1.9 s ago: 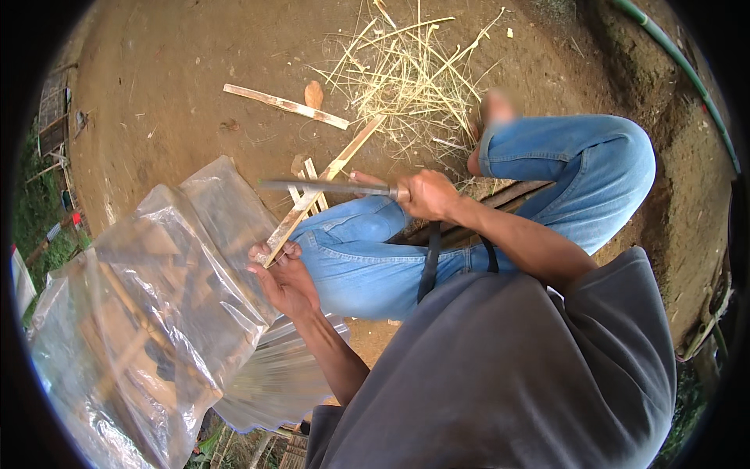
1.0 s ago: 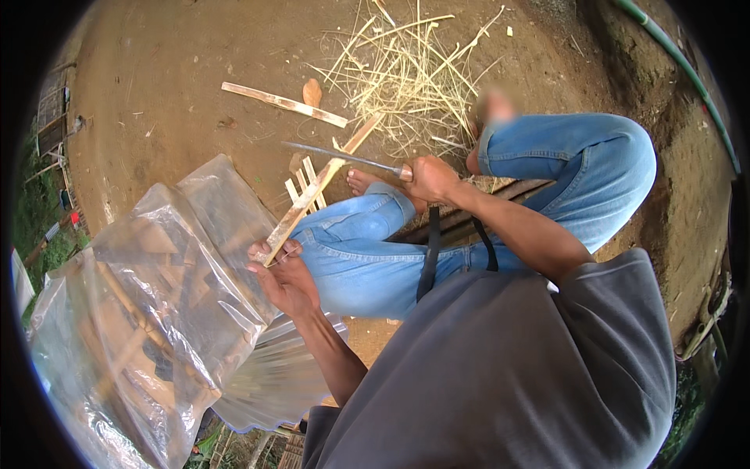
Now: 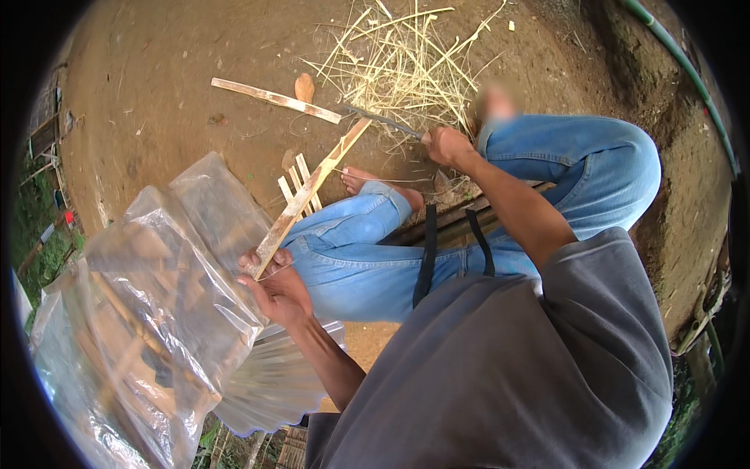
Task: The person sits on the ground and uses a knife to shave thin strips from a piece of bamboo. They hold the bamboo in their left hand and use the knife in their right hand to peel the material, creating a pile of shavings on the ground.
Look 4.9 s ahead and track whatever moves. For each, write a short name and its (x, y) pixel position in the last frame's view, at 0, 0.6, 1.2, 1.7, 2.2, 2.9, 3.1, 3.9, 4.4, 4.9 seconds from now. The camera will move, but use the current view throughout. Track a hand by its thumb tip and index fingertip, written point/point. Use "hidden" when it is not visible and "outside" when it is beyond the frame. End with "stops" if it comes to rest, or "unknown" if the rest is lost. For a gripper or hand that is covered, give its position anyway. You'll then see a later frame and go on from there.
long knife with wooden handle: (390, 123) (333, 166) (355, 145) (385, 126) (395, 121) (392, 173) (392, 173) (392, 173) (399, 123) (398, 122)
bamboo strip with green back: (306, 193) (310, 184) (313, 179) (313, 179) (230, 276) (303, 106) (376, 139) (306, 180) (257, 212) (264, 203)
left hand: (233, 281)/(252, 262) (230, 262)/(257, 254) (235, 257)/(261, 249) (234, 250)/(258, 245) (174, 292)/(203, 280) (142, 166)/(163, 135) (316, 170)/(309, 150) (272, 221)/(243, 221) (214, 228)/(193, 217) (218, 249)/(204, 234)
right hand: (426, 140)/(433, 141) (396, 185)/(395, 178) (408, 170)/(412, 165) (426, 150)/(434, 149) (415, 140)/(424, 113) (377, 162)/(397, 166) (372, 102)/(380, 113) (338, 130)/(349, 151) (425, 133)/(434, 128) (429, 152)/(437, 125)

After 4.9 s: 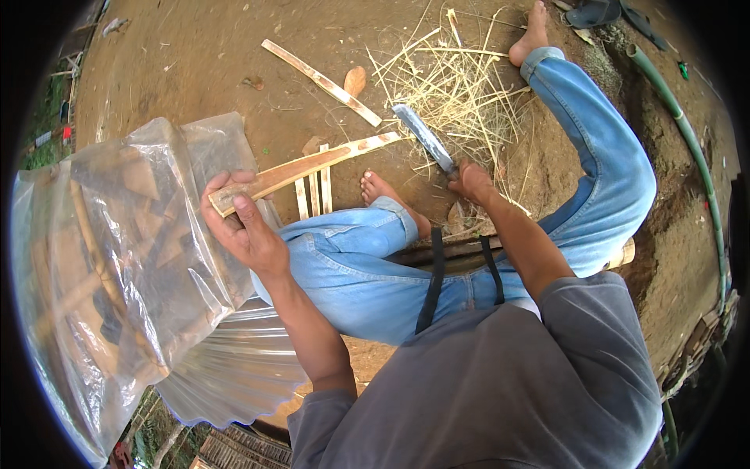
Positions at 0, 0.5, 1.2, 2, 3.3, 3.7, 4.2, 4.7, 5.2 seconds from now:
long knife with wooden handle: (431, 145) (360, 168) (335, 191) (358, 165) (349, 185) (336, 195) (389, 149) (412, 137) (352, 174)
bamboo strip with green back: (311, 164) (342, 179) (351, 189) (339, 189) (336, 191) (343, 193) (347, 185) (319, 181) (319, 185)
left hand: (239, 195)/(226, 174) (287, 203)/(267, 189) (321, 245)/(295, 237) (295, 246)/(274, 242) (292, 250)/(276, 240) (302, 260)/(285, 251) (300, 249)/(280, 242) (247, 239)/(237, 232) (254, 236)/(244, 233)
right hand: (452, 183)/(466, 160) (413, 227)/(420, 209) (410, 220)/(413, 213) (412, 201)/(418, 197) (414, 223)/(412, 213) (409, 224)/(407, 217) (429, 180)/(433, 185) (438, 167)/(445, 176) (408, 210)/(412, 210)

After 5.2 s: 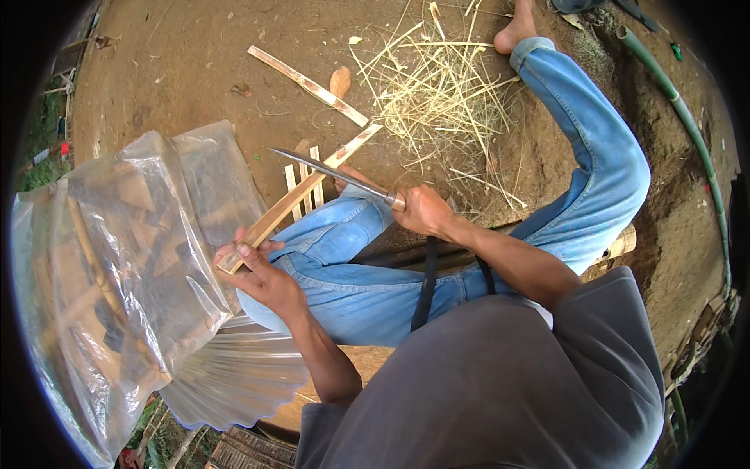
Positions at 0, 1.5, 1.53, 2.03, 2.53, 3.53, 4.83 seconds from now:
long knife with wooden handle: (340, 176) (383, 142) (375, 150) (323, 201) (367, 155) (330, 211) (346, 186)
left hand: (240, 244)/(232, 241) (241, 249)/(228, 243) (244, 249)/(231, 244) (258, 255)/(246, 251) (261, 250)/(247, 248) (251, 261)/(242, 251) (246, 257)/(238, 253)
right hand: (397, 209)/(402, 209) (412, 181)/(423, 184) (408, 189)/(418, 190) (396, 212)/(398, 207) (414, 185)/(417, 184) (401, 219)/(404, 216) (403, 217)/(403, 213)

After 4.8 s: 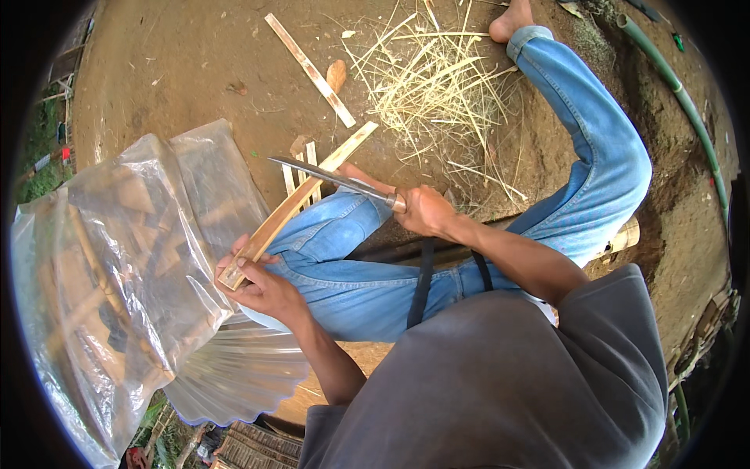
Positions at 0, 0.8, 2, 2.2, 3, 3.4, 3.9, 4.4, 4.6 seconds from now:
long knife with wooden handle: (340, 181) (336, 166) (332, 182) (319, 197) (358, 162) (356, 162) (337, 182) (367, 149) (398, 135)
bamboo strip with green back: (299, 196) (299, 193) (305, 196) (308, 201) (322, 201) (307, 194) (303, 185) (298, 180) (293, 178)
left hand: (238, 256)/(231, 253) (242, 254)/(232, 250) (252, 259)/(245, 256) (262, 263)/(255, 260) (275, 264)/(271, 264) (250, 257)/(245, 253) (240, 245)/(237, 245) (223, 239)/(221, 236) (215, 234)/(213, 232)
right hand: (397, 211)/(398, 206) (394, 200)/(392, 195) (399, 207)/(399, 205) (393, 209)/(394, 205) (408, 202)/(409, 196) (409, 199)/(415, 199) (407, 209)/(408, 205) (419, 175)/(425, 181) (430, 163)/(437, 170)

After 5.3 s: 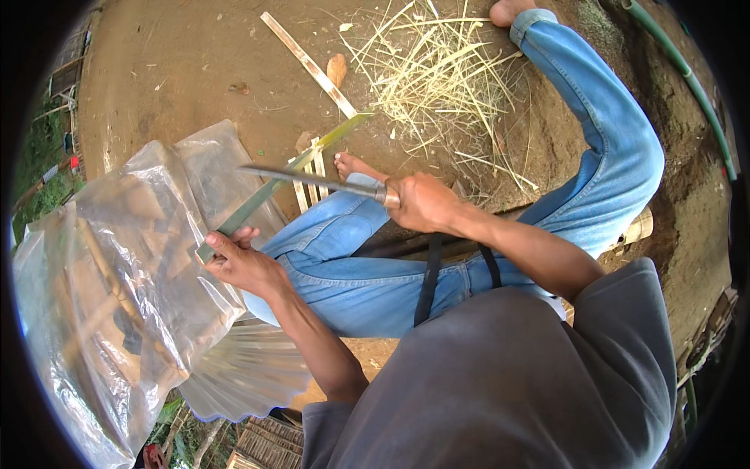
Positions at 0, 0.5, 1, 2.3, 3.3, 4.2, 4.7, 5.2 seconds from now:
long knife with wooden handle: (323, 183) (406, 125) (337, 156) (358, 173) (318, 215) (329, 201) (386, 143) (373, 149)
bamboo strip with green back: (281, 179) (281, 175) (280, 180) (299, 186) (295, 188) (303, 192) stops
left hand: (209, 236)/(224, 243) (204, 230)/(221, 240) (209, 235)/(224, 229) (242, 253)/(238, 246) (237, 250)/(231, 238) (246, 257)/(239, 248) stops
right hand: (397, 199)/(397, 197) (439, 150)/(445, 155) (401, 199)/(401, 197) (424, 191)/(427, 191) (399, 223)/(402, 217) (405, 204)/(405, 198) (426, 177)/(429, 179) (426, 168)/(432, 168)

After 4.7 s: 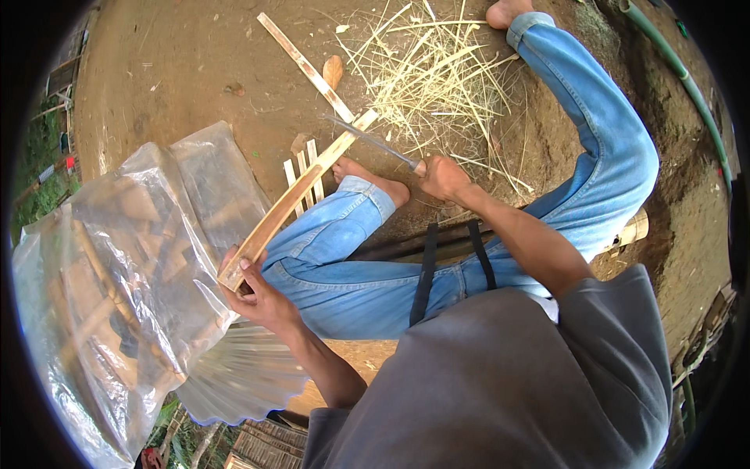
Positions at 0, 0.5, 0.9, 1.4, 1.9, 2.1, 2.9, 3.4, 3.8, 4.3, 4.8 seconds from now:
long knife with wooden handle: (380, 144) (366, 150) (393, 128) (353, 160) (350, 161) (356, 161) (377, 140) (337, 161) (332, 174) (372, 134) (355, 162)
left hand: (239, 260)/(231, 252) (239, 261)/(232, 251) (235, 257)/(223, 247) (229, 254)/(220, 252) (230, 254)/(220, 255) (234, 254)/(225, 256) (220, 245)/(212, 245) (229, 252)/(220, 250) (231, 254)/(221, 252) (226, 250)/(216, 249) (228, 258)/(222, 254)
right hand: (420, 179)/(422, 181) (419, 169)/(426, 169) (426, 150)/(437, 156) (404, 188)/(410, 185) (400, 191)/(403, 188) (407, 187)/(411, 184) (425, 160)/(434, 164) (395, 187)/(393, 186) (401, 190)/(402, 186) (413, 157)/(420, 158) (406, 181)/(412, 181)

